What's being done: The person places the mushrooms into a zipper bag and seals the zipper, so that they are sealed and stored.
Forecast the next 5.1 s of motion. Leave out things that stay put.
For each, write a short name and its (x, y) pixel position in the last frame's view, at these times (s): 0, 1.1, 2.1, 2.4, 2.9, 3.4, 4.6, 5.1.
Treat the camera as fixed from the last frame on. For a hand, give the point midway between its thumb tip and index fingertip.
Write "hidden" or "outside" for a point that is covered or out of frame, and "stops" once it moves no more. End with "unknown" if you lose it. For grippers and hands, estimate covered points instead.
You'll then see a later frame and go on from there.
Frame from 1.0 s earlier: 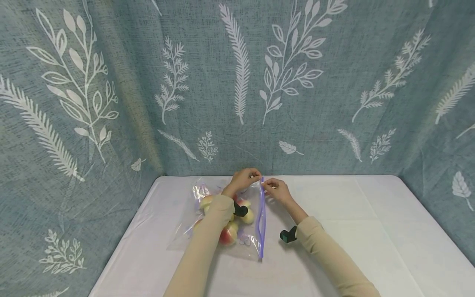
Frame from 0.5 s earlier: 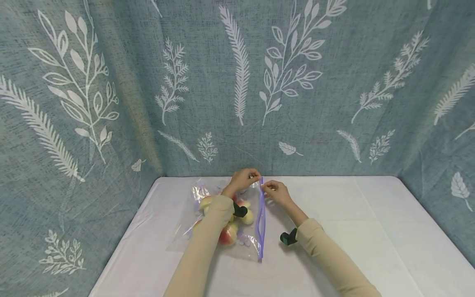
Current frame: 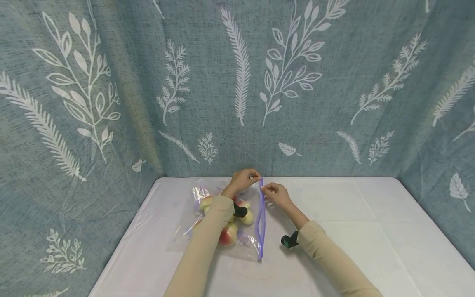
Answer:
right hand: (253, 188) (253, 192) (252, 196) (252, 197) (252, 198) (252, 201) (251, 205) (252, 208)

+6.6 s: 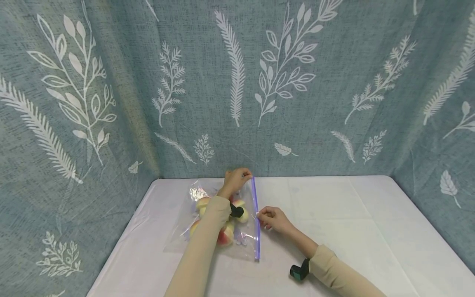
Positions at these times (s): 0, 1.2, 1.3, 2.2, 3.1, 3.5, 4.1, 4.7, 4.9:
right hand: (248, 214) (249, 221) (249, 222) (249, 226) (249, 231) (249, 233) (249, 236) (249, 239) (249, 240)

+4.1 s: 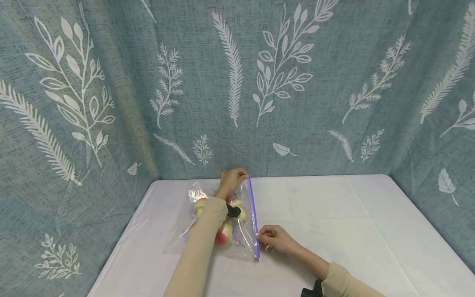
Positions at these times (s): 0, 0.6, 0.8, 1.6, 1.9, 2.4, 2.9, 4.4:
right hand: (248, 236) (248, 238) (248, 240) (249, 246) (249, 247) (249, 248) (249, 249) (257, 233)

